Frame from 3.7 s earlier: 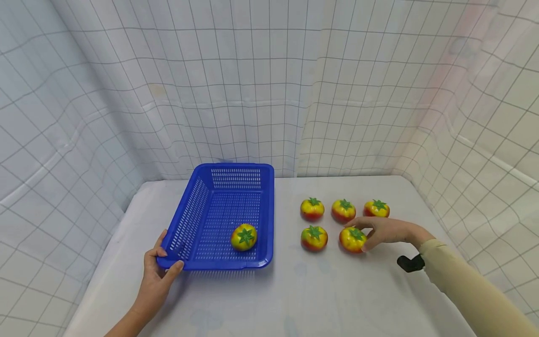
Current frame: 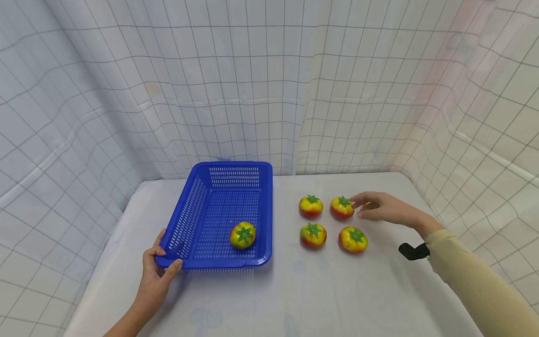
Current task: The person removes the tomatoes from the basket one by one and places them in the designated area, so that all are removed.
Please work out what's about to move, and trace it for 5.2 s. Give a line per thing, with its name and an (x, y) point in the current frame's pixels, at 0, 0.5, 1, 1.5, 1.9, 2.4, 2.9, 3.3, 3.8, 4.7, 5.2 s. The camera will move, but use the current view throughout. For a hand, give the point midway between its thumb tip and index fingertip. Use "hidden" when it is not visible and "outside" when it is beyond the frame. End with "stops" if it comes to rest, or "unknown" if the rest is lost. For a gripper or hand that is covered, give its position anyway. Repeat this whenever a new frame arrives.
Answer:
right hand: (345, 208) (326, 199) (300, 192) (273, 195) (255, 199) (237, 207) (230, 216) (232, 221) (233, 226) (233, 235) (234, 235)

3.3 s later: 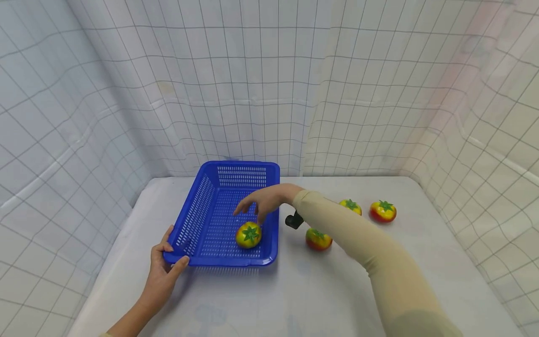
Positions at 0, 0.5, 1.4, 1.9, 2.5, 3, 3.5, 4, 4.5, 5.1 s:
yellow-red toy tomato: (248, 235) (248, 235) (248, 235) (248, 236) (247, 238) (245, 236) (244, 222) (252, 212) (275, 205) (303, 204)
right hand: (238, 220) (239, 225) (239, 234) (240, 234) (238, 237) (236, 235) (235, 223) (244, 211) (266, 203) (294, 202)

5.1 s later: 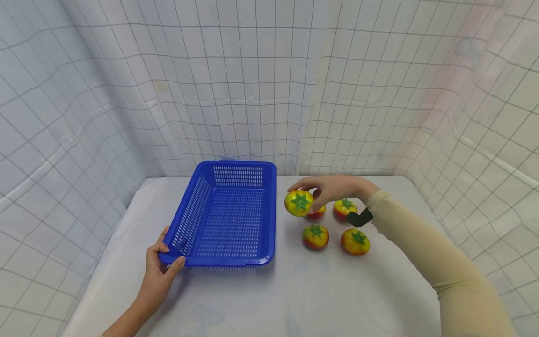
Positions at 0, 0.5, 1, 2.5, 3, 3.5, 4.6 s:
yellow-red toy tomato: (299, 203) (315, 205) (338, 209) (379, 224) (384, 229) (388, 234) (388, 239)
right hand: (290, 202) (307, 204) (330, 208) (372, 223) (377, 227) (381, 232) (381, 236)

